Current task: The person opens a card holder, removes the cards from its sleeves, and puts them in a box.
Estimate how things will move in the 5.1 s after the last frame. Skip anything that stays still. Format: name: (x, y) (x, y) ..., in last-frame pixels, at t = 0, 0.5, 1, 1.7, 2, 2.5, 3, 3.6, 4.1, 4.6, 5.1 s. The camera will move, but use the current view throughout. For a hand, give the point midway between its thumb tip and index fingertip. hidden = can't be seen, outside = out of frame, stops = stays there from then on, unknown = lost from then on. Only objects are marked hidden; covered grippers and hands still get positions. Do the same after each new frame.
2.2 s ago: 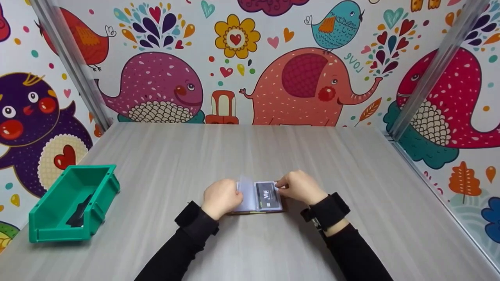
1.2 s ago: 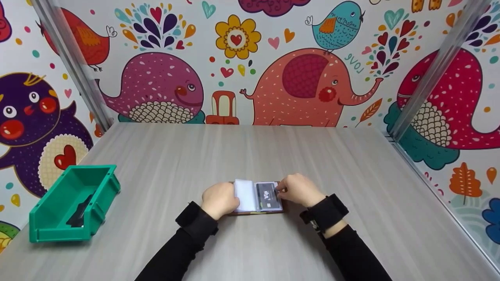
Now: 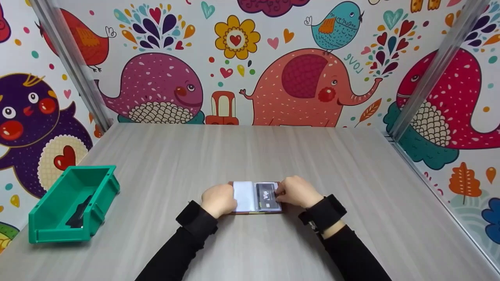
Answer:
left hand: (230, 205) (230, 204) (231, 203) (247, 200) (252, 200) (250, 200) (251, 201) (255, 200) stops

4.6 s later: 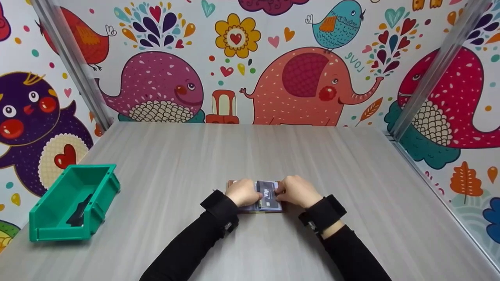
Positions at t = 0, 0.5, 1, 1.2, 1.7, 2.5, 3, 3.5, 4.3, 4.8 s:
black VIP card: (267, 194) (267, 194) (265, 193) (263, 193) (255, 192) (252, 191) (249, 190) (244, 187) (209, 186) (164, 174)
left hand: (258, 197) (257, 199) (256, 198) (253, 198) (248, 199) (241, 196) (236, 195) (232, 194) (198, 195) (153, 187)

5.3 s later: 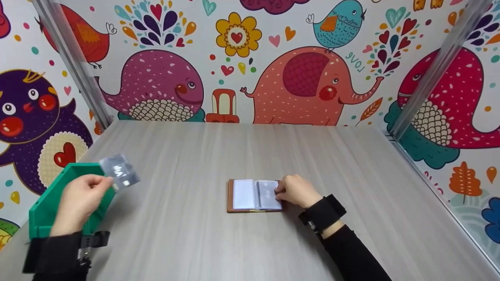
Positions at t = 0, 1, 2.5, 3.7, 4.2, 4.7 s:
black VIP card: (120, 172) (65, 185) hidden (76, 216) stops
left hand: (110, 185) (48, 201) (95, 181) (217, 187) (233, 199) (235, 204)

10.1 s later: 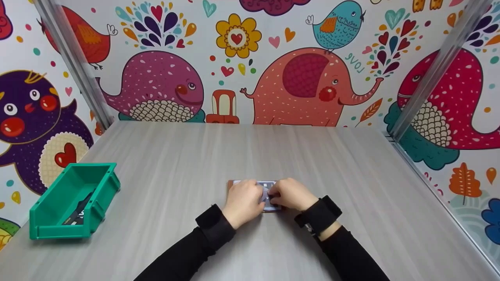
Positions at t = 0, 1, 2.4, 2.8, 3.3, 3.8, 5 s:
left hand: (258, 206) (257, 204) (234, 200) (231, 202) stops

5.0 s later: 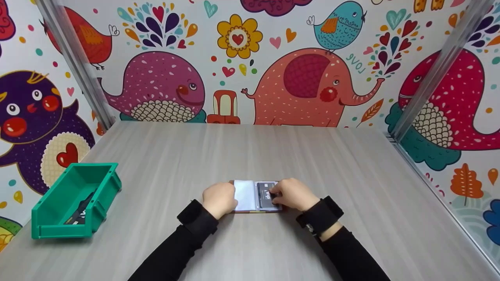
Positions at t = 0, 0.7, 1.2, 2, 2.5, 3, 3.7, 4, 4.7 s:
left hand: (231, 204) (231, 204) (231, 204) (231, 204) (239, 198) (250, 200) (251, 202) (253, 203) (257, 204)

